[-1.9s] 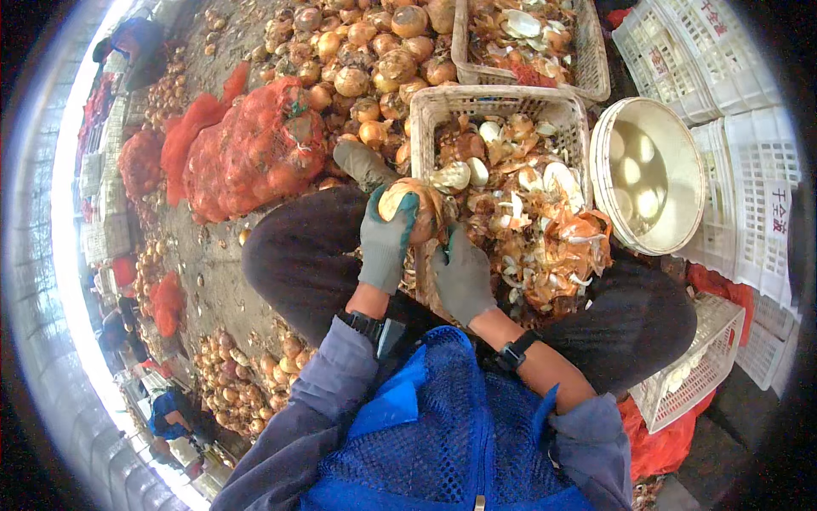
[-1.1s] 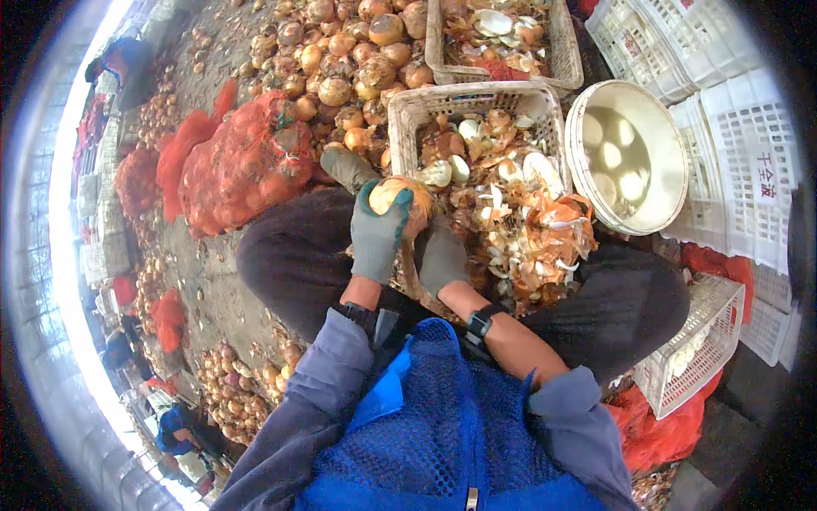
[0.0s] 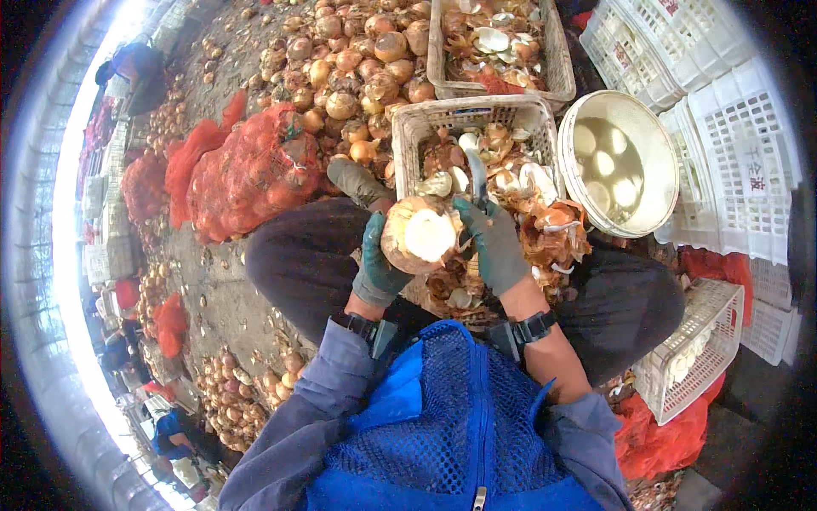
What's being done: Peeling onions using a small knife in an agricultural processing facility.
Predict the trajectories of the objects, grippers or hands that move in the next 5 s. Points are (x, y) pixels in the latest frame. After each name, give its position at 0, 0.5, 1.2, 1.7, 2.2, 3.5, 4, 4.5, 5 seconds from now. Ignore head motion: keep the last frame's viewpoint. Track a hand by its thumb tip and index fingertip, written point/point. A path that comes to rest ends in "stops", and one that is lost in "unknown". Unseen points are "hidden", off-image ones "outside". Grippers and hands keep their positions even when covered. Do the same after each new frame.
large onion: (420, 235) (420, 242) (432, 243) (444, 247) (454, 261) (455, 232) (438, 204) (441, 207) (443, 210)
small knife with wooden handle: (479, 189) (512, 188) (492, 243) (500, 249) (504, 270) (494, 257) (471, 252) (476, 252) (469, 248)
left hand: (371, 214)/(420, 200) (377, 225)/(424, 211) (394, 212)/(432, 204) (401, 214)/(445, 212) (431, 221)/(464, 227) (422, 204)/(464, 205) (431, 210)/(419, 178) (432, 202)/(428, 185) (406, 196)/(440, 188)
right hand: (464, 206)/(459, 205) (493, 205)/(502, 211) (521, 281)/(509, 261) (530, 281)/(520, 261) (514, 300)/(516, 294) (492, 256)/(497, 288) (478, 252)/(457, 281) (478, 252)/(463, 277) (475, 273)/(474, 260)

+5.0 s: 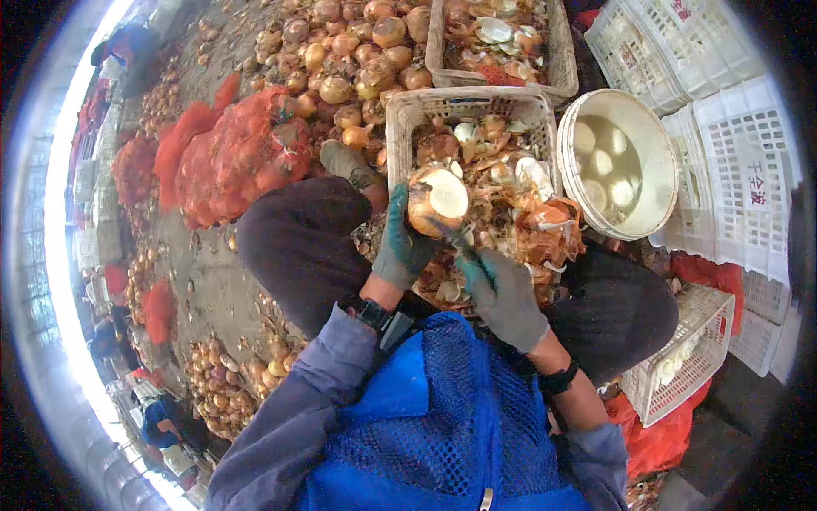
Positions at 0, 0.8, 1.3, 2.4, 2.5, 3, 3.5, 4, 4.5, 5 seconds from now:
large onion: (437, 202) (441, 222) (473, 236) (403, 214) (396, 215) (378, 215) (381, 215) (383, 209) (396, 207) (430, 219)
small knife with wooden handle: (462, 243) (519, 215) (509, 209) (435, 222) (431, 223) (421, 236) (419, 235) (423, 223) (433, 224) (475, 244)
left hand: (399, 186)/(435, 179) (399, 188)/(449, 183) (450, 217)/(461, 194) (416, 227)/(386, 181) (410, 234)/(382, 181) (390, 236)/(363, 181) (397, 235)/(372, 183) (395, 231)/(380, 177) (407, 232)/(369, 174) (444, 251)/(412, 177)
right hand: (467, 269)/(467, 254) (519, 252)/(517, 221) (504, 248)/(501, 212) (434, 241)/(442, 229) (428, 241)/(434, 232) (427, 256)/(427, 238) (426, 251)/(431, 233) (430, 257)/(432, 241) (437, 245)/(445, 247) (480, 278)/(483, 266)

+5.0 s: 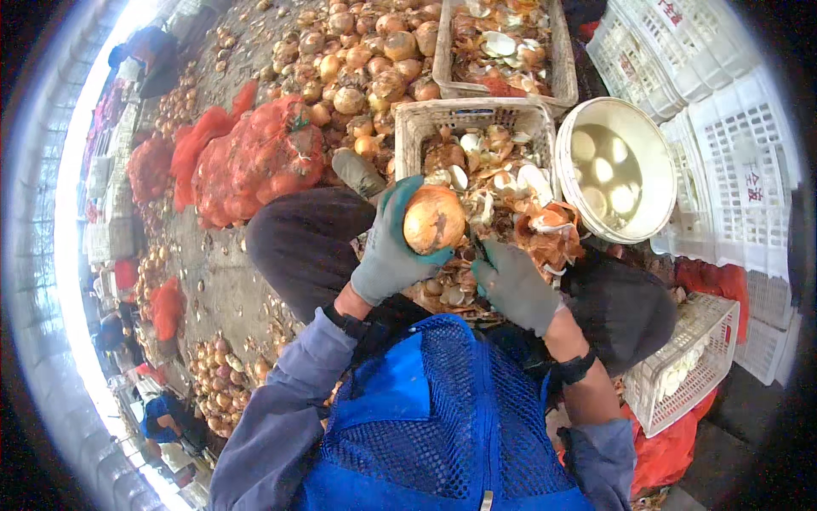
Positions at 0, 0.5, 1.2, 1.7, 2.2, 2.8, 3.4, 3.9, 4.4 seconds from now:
large onion: (434, 220) (447, 224) (463, 231) (475, 243) (485, 254) (498, 250) (485, 265) (501, 273) (471, 248)
small knife with wooden handle: (476, 245) (483, 239) (505, 272) (532, 245) (567, 224) (510, 272) (587, 207) (548, 228) (523, 242)
left hand: (447, 250)/(418, 179) (433, 238)/(441, 192) (477, 251)/(452, 190) (457, 228)/(481, 212) (459, 240)/(484, 221) (482, 230)/(504, 231) (487, 264)/(498, 239) (504, 274)/(496, 231) (477, 252)/(457, 204)
right hand: (481, 277)/(484, 266) (487, 268)/(498, 245) (504, 303)/(506, 290) (521, 274)/(518, 253) (549, 252)/(530, 245) (493, 304)/(509, 278) (581, 209)/(566, 211) (538, 260)/(538, 245) (521, 278)/(523, 257)

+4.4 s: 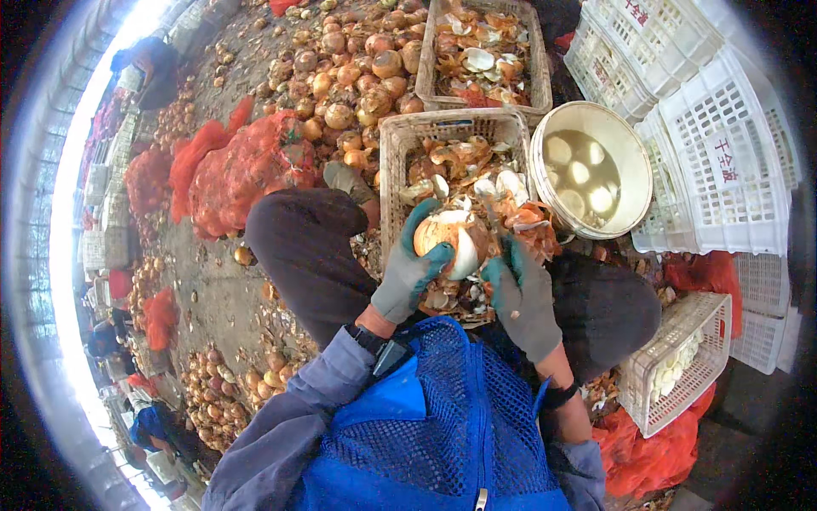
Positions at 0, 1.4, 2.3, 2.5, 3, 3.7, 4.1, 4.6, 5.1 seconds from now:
large onion: (449, 244) (453, 243) (453, 240) (453, 245) (455, 246) (472, 259) stops
small knife with wooden handle: (499, 238) (504, 224) (489, 235) (498, 234) (525, 226) (535, 220) (538, 223) (536, 235) (496, 275)
left hand: (454, 245)/(437, 205) (462, 254)/(433, 207) (467, 248)/(433, 207) (456, 248)/(434, 213) (422, 236)/(454, 219) (449, 240)/(469, 221) (437, 240)/(471, 224) (459, 267)/(451, 212) (469, 270)/(453, 218)
right hand: (499, 271)/(500, 253) (498, 255)/(495, 242) (484, 257)/(492, 230) (502, 250)/(490, 249) (526, 245)/(510, 253) (514, 247)/(524, 245) (514, 250)/(528, 242) (525, 257)/(535, 238) (504, 303)/(518, 261)

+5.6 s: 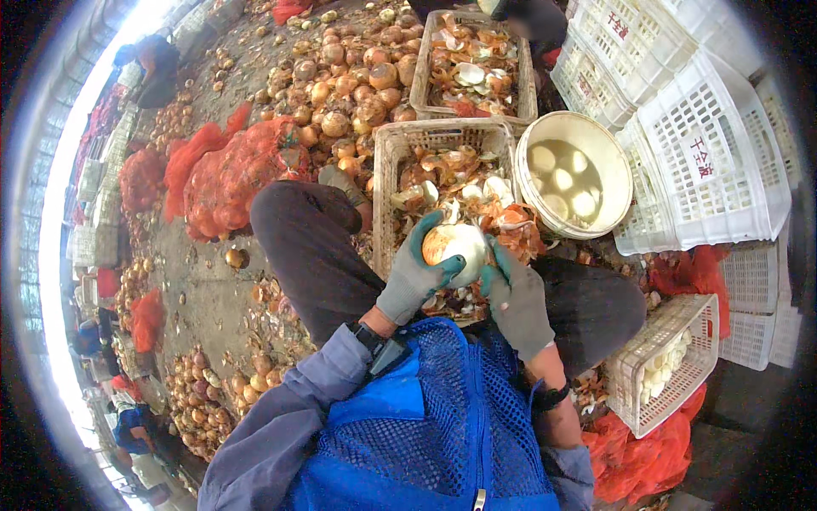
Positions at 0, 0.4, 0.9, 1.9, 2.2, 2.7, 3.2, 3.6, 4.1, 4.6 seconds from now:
large onion: (454, 253) (455, 257) (462, 259) (449, 243) (444, 240) (454, 258) (461, 259) (455, 257) (448, 254) (449, 245)
small knife with wooden handle: (489, 255) (510, 250) (503, 231) (508, 249) (514, 260) (508, 231) (513, 232) (506, 231) (505, 227) (480, 252)
left hand: (462, 262)/(441, 217) (439, 249)/(448, 222) (448, 243)/(465, 232) (419, 227)/(452, 218) (412, 226)/(442, 210) (427, 244)/(451, 222) (434, 251)/(452, 226) (442, 251)/(452, 231) (434, 244)/(448, 229) (423, 233)/(449, 220)
right hand: (493, 272)/(499, 242) (510, 258)/(503, 260) (502, 263)/(502, 248) (506, 263)/(494, 256) (510, 275)/(502, 263) (502, 253)/(495, 247) (505, 251)/(494, 246) (494, 248)/(493, 242) (489, 249)/(486, 248) (472, 271)/(487, 238)

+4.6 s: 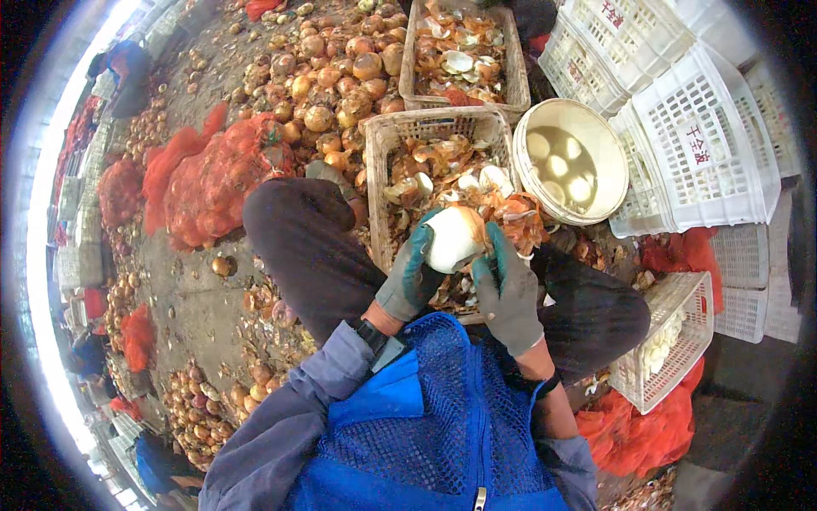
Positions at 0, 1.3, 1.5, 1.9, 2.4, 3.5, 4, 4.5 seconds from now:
large onion: (456, 239) (470, 258) (464, 259) (474, 265) (490, 260) (477, 260) (470, 257) (460, 256)
small knife with wooden handle: (490, 245) (523, 220) (512, 227) (518, 233) (530, 224) (530, 224) (525, 219) (520, 229)
left hand: (430, 229)/(454, 213) (454, 245)/(467, 227) (449, 250)/(460, 231) (456, 252)/(472, 231) (473, 248)/(477, 222) (465, 249)/(477, 233) (448, 238)/(482, 238) (441, 243)/(461, 220)
right hand: (483, 265)/(496, 230) (508, 243)/(507, 245) (497, 246)/(502, 244) (510, 246)/(500, 245) (527, 240)/(508, 234) (521, 236)/(520, 250) (515, 234)/(519, 255) (509, 246)/(509, 251)

